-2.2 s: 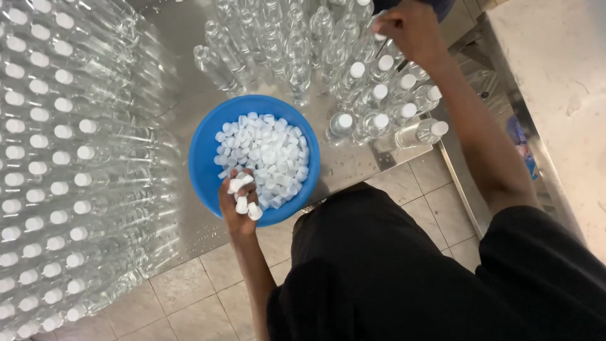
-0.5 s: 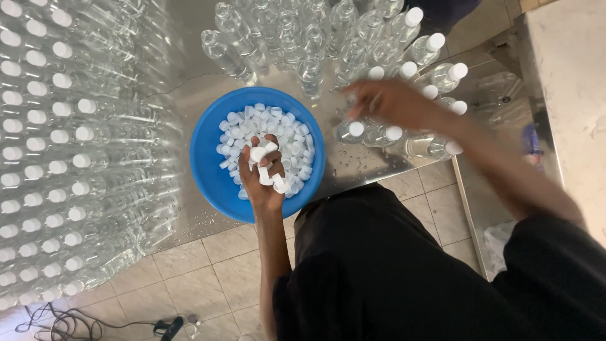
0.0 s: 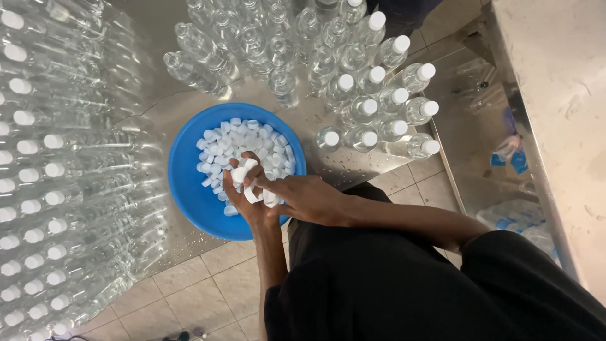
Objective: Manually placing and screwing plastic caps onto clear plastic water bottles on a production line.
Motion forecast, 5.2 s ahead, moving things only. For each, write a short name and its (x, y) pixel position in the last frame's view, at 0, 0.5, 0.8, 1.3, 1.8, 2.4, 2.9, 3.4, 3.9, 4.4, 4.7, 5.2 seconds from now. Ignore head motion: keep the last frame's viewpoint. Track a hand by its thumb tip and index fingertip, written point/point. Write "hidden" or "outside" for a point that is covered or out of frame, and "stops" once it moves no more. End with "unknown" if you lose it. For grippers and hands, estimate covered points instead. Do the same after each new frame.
handful of white caps: (251, 182) (246, 182) (248, 187) (242, 196) (243, 200) (238, 207) (231, 236) (224, 238) (227, 236) (227, 233) (228, 233) (234, 229)
clear plastic water bottle: (352, 57) (352, 57) (352, 57) (352, 57) (359, 49) (351, 70) (183, 149) (195, 213) (248, 203) (275, 181) (292, 148) (315, 103)
left hand: (223, 174)/(232, 157) (218, 175)/(229, 165) (226, 181)/(230, 169) (216, 191)/(221, 178) (217, 193)/(221, 180) (213, 200)/(216, 190) (204, 232)/(205, 223) (201, 231)/(198, 223) (203, 229)/(202, 217) (203, 227)/(207, 217) (204, 226)/(207, 215) (211, 221)/(215, 212)
right hand: (265, 218)/(258, 185) (257, 227)/(244, 194) (365, 65)/(368, 51) (361, 64)/(363, 43) (361, 58)/(364, 37) (357, 69)/(373, 30) (129, 115)/(136, 109) (198, 232)/(182, 205) (266, 212)/(251, 176) (303, 149)/(297, 116) (314, 124)/(319, 95) (311, 109)/(317, 87)

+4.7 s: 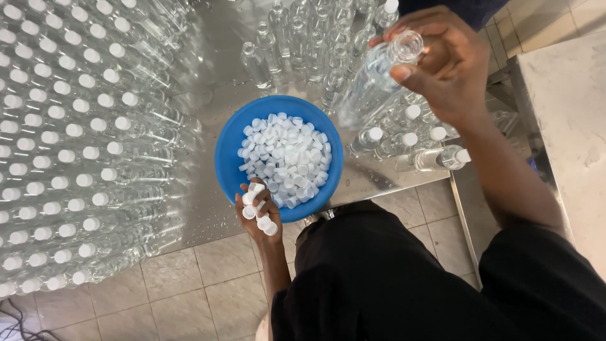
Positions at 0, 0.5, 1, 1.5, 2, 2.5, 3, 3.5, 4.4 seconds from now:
handful of white caps: (258, 208) (263, 206) (279, 189) (283, 179) (283, 179) (271, 186) (271, 190) (272, 193) (293, 171)
clear plastic water bottle: (374, 83) (364, 96) (356, 105) stops
white bottle cap: hidden hidden hidden hidden hidden (352, 136) (384, 79) (368, 87) (362, 94)
left hand: (237, 198)/(243, 187) (243, 195)/(249, 186) (261, 176)/(268, 167) (271, 169)/(278, 156) (266, 175)/(272, 156) (255, 178)/(260, 169) (254, 180)/(261, 173) (255, 184)/(263, 178) (280, 158)/(285, 152)
right hand: (394, 68)/(408, 37) (359, 101)/(368, 83) (361, 109)/(367, 87) (294, 201)/(289, 184) (287, 191)/(276, 169) (348, 146)/(343, 128) (387, 82)/(375, 73) (363, 94)/(358, 85) (340, 144)/(338, 125)

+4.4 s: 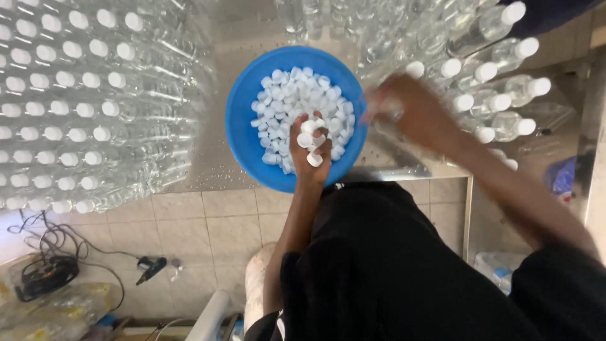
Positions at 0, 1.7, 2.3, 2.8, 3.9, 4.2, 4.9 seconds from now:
handful of white caps: (312, 139) (335, 133) (357, 141) (344, 140) (351, 139) (340, 141) (349, 134)
white bottle cap: hidden hidden (376, 90) (435, 29) (438, 24) stops
white bottle cap: hidden hidden hidden hidden (421, 11) outside outside
left hand: (300, 122)/(306, 116) (326, 115)/(330, 117) (351, 117)/(357, 120) (339, 119)/(343, 121) (337, 114)/(353, 116) (324, 120)/(340, 120) (331, 113)/(353, 109)
right hand: (371, 123)/(373, 99) (447, 17)/outside (388, 85)/(374, 87) (437, 29)/(429, 25) (414, 26)/(412, 1) outside outside

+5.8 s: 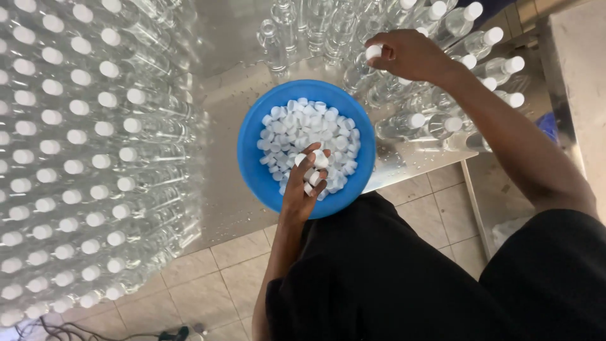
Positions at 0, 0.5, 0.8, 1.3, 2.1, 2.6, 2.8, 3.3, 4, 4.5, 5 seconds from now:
handful of white caps: (313, 169) (307, 163) (318, 154) (336, 162) (307, 158) (311, 149) (318, 154) (325, 155) (321, 151) (333, 137) (324, 146)
white bottle cap: hidden hidden hidden (344, 129) outside outside outside outside outside outside hidden
white bottle cap: hidden hidden hidden hidden (293, 155) (301, 145) (311, 147) (335, 80) (374, 30) (373, 24) (373, 24)
white bottle cap: hidden hidden hidden hidden hidden hidden hidden hidden hidden (327, 125) (345, 9)
left hand: (311, 155)/(320, 143) (303, 150)/(314, 140) (310, 138)/(323, 127) (329, 134)/(338, 127) (309, 149)/(310, 137) (318, 142)/(320, 132) (331, 141)/(331, 132) (323, 137)/(334, 136) (303, 133)/(327, 133) (307, 116)/(347, 116) (322, 134)/(328, 120)
right hand: (368, 62)/(368, 44) (367, 58)/(365, 53) (349, 102)/(342, 84) (335, 145)/(331, 134) outside (359, 15)/(349, 19) (325, 112)/(315, 108) (336, 85)/(331, 72) (373, 25)/(366, 24) (349, 82)/(344, 68) (339, 21)/(339, 2)

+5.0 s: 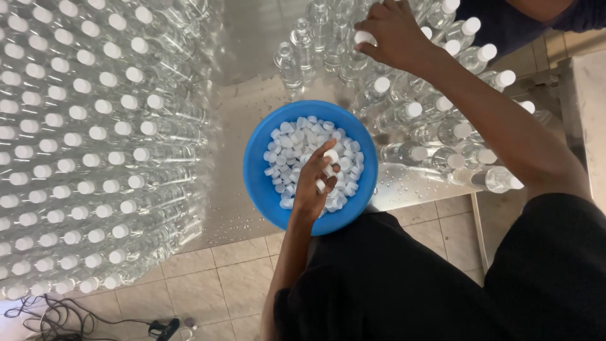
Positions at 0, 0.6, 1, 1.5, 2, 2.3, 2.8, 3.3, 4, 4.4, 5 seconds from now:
handful of white caps: (328, 169) (311, 167) (306, 170) (292, 190) (281, 185) (288, 171) (297, 176) (288, 193) (291, 170) (300, 175) (290, 188)
white bottle cap: hidden (319, 159) (318, 156) (288, 46) stops
white bottle cap: hidden hidden hidden hidden (278, 173) (286, 156) (293, 42) (302, 28) stops
white bottle cap: hidden hidden hidden hidden hidden hidden hidden hidden (289, 156) (303, 95) (346, 20)
left hand: (326, 158)/(334, 143) (316, 159)/(311, 150) (316, 159)/(310, 157) (288, 172)/(293, 166) (272, 171)/(284, 159) (285, 159)/(289, 151) (293, 156)/(296, 151) (288, 184)/(289, 171) (274, 159)/(296, 150) (280, 148)/(301, 145) (289, 185)/(287, 179)
right hand: (355, 49)/(358, 31) (358, 39)/(359, 39) (320, 169)/(308, 155) (290, 60)/(278, 47) (282, 50)/(280, 49) (286, 86)/(267, 68) (298, 56)/(288, 43) (297, 29)/(299, 22) (288, 81)/(281, 59) (304, 103)/(296, 86) (338, 17)/(337, 16)

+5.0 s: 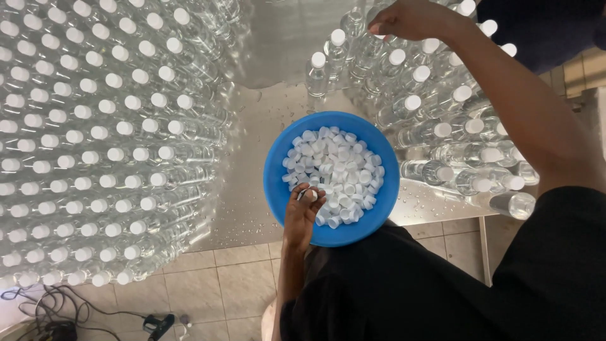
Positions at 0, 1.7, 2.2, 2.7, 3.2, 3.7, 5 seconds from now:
small handful of white caps: hidden hidden hidden (313, 146) (327, 174) (323, 178) outside
white bottle cap: hidden hidden hidden hidden (338, 158) (411, 22) (397, 26)
left hand: (309, 192)/(307, 186) (304, 165)/(289, 151) (331, 147)/(310, 131) (322, 140)/(313, 133) (327, 153)/(335, 149) (320, 160)/(330, 149) outside

